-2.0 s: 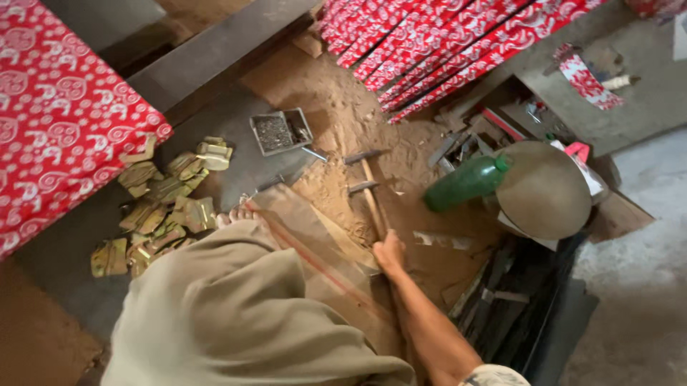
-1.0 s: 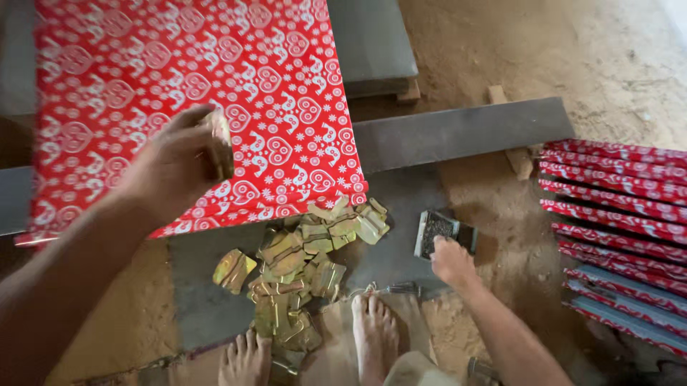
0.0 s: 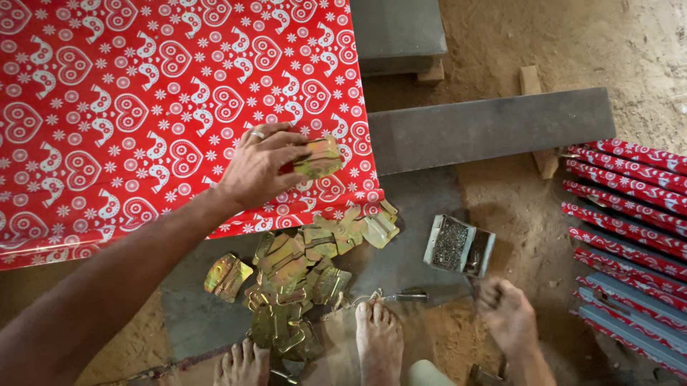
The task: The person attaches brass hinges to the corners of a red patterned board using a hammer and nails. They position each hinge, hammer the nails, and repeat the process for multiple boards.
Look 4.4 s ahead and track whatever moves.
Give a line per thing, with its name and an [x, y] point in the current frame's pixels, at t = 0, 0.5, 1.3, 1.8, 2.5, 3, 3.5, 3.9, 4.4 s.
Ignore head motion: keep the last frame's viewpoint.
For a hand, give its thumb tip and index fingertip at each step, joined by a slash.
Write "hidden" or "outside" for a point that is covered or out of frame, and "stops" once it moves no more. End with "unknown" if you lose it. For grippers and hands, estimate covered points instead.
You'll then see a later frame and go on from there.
wooden-handled hammer: hidden [513, 343] [384, 331] [364, 325] stops
brass hinge plate with wire loop: [318, 158] [328, 158] [325, 155] [325, 155] [328, 81] [323, 71] [317, 58] stops
red patterned board: [177, 113] [177, 113] [177, 113] [186, 136] [184, 123] [180, 114] [171, 106] [172, 107] [193, 110]
left hand: [306, 182]/[306, 150] [314, 180]/[314, 152] [320, 234]/[321, 169] [307, 210]/[328, 179] [286, 172]/[326, 115] [275, 168]/[321, 100] [262, 167]/[309, 86] stops
right hand: [504, 275]/[491, 276] [494, 355]/[505, 357] [406, 356]/[406, 343] [413, 317]/[403, 306] [357, 183]/[356, 181] [334, 158]/[342, 124] [350, 99]/[330, 83] [345, 80]/[313, 74] [347, 99]/[333, 76]

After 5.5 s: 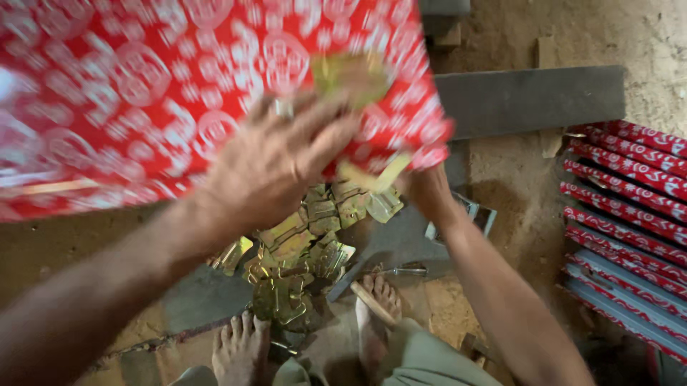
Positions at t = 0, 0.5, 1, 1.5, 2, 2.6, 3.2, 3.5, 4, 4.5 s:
wooden-handled hammer: [368, 299] [369, 299] [405, 261] [414, 144] [406, 146] [401, 151] [409, 158] [674, 239] [627, 255] [472, 172]
brass hinge plate with wire loop: [352, 77] [342, 114] [342, 114] [342, 111] [341, 111] [342, 111] [339, 112] [340, 113] [339, 111] [350, 111]
red patterned board: [209, 91] [216, 100] [184, 95] stops
left hand: [314, 159]/[355, 112] [321, 181]/[339, 153] [329, 188]/[345, 137] [341, 138]/[354, 132] [342, 139]/[352, 129] [337, 139]/[348, 128] [336, 142]/[344, 129] [335, 136]/[349, 128] [334, 137]/[344, 131] [324, 136]/[320, 106]
right hand: [380, 165]/[380, 154] [402, 334]/[405, 326] [411, 281]/[410, 276] [421, 186]/[429, 179] [417, 188]/[427, 180] [412, 189]/[425, 183] [409, 187]/[423, 188] [507, 197]/[497, 198] [454, 200]/[455, 195] [459, 189]/[445, 211]

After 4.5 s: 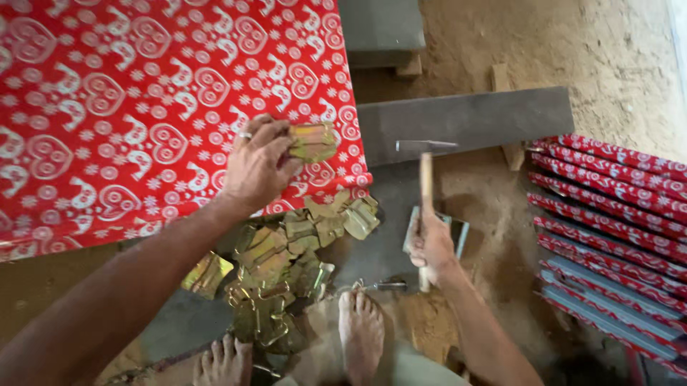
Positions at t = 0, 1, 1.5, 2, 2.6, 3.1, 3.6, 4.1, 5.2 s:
wooden-handled hammer: [427, 191] [345, 315] [341, 318] [341, 318] [341, 318] [342, 312] [351, 207] [327, 177] [347, 173]
red patterned board: [172, 116] [172, 116] [155, 127] [193, 131] [190, 145] [178, 153] [172, 150] stops
left hand: [298, 164]/[292, 137] [285, 170]/[287, 143] [238, 215]/[252, 174] [227, 173]/[250, 134] [251, 193]/[256, 150] [255, 209]/[269, 185] [314, 212]/[296, 134] [318, 207]/[305, 139] [290, 204]/[300, 166]
right hand: [428, 207]/[418, 229] [372, 317]/[374, 320] [379, 277]/[378, 276] [341, 187]/[345, 191] [357, 182]/[355, 166] [376, 335]/[386, 322] [394, 240]/[398, 239] [376, 206]/[387, 205] [389, 210]/[399, 213]

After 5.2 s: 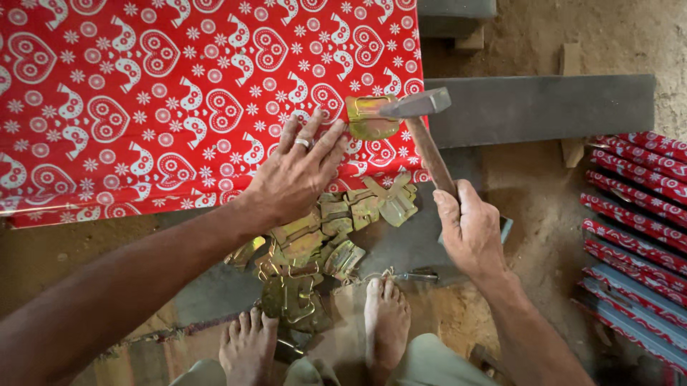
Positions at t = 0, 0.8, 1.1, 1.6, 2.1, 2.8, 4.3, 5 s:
wooden-handled hammer: [427, 146] [396, 155] [406, 160] [401, 156] [530, 209] [481, 129] [369, 331] [369, 331]
brass hinge plate with wire loop: [372, 117] [372, 117] [372, 117] [372, 117] [372, 117] [372, 117] [424, 61] [380, 128]
red patterned board: [209, 102] [209, 102] [209, 102] [209, 102] [209, 102] [209, 102] [269, 103] [226, 125]
left hand: [329, 177]/[344, 137] [355, 188]/[345, 116] [355, 188]/[346, 115] [353, 184]/[347, 115] [353, 186]/[347, 113] [356, 186]/[346, 111] [364, 160]/[418, 104] [341, 190]/[393, 155]
right hand: [439, 194]/[448, 198] [422, 193]/[436, 191] [422, 195]/[437, 192] [420, 200]/[436, 201] [449, 212]/[443, 213] [452, 189]/[455, 195] [405, 212]/[403, 211] [397, 216]/[400, 203]

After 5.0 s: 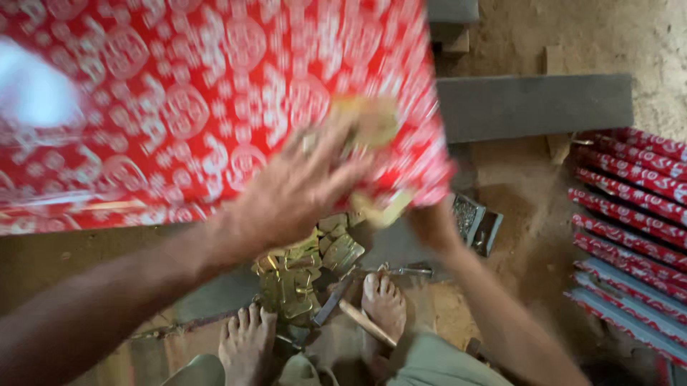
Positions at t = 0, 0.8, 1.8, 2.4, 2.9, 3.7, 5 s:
wooden-handled hammer: [359, 317] [385, 304] [413, 143] [397, 150] [484, 179] [621, 192] [386, 292]
brass hinge plate with wire loop: [365, 120] [347, 143] [354, 144] [354, 146] [354, 145] [351, 142] [432, 61]
red patterned board: [220, 109] [215, 116] [193, 104] [193, 104] [193, 104] [193, 104] [262, 113]
left hand: [331, 181]/[377, 145] [322, 203]/[348, 171] [362, 193]/[352, 132] [362, 194]/[352, 130] [360, 192]/[350, 133] [357, 190]/[348, 131] [372, 155]/[406, 100]
right hand: [389, 211]/[391, 199] [403, 323]/[407, 310] [428, 190]/[439, 192] [421, 195]/[438, 197] [425, 195]/[435, 194] [484, 187]/[470, 197] [392, 209]/[396, 220]

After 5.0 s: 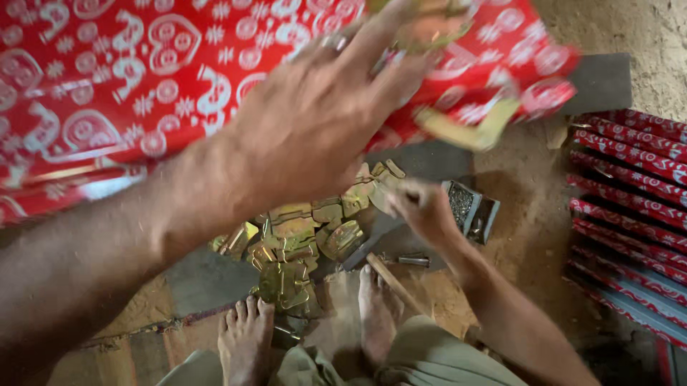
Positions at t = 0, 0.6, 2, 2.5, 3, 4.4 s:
wooden-handled hammer: [389, 279] [389, 279] [384, 131] [395, 124] [407, 131] [438, 157]
brass hinge plate with wire loop: [427, 21] [398, 83] [370, 126] stops
red patterned board: [242, 80] [215, 104] [172, 93] stops
left hand: [366, 130]/[400, 66] [357, 153]/[395, 105] [348, 182]/[362, 157] [349, 179]/[361, 155] [349, 181]/[361, 157] [349, 179]/[365, 145]
right hand: [390, 194]/[394, 205] [377, 158]/[379, 142] [412, 172]/[422, 169] [413, 168]/[425, 165] [432, 169]/[415, 192] [421, 208]/[423, 208]

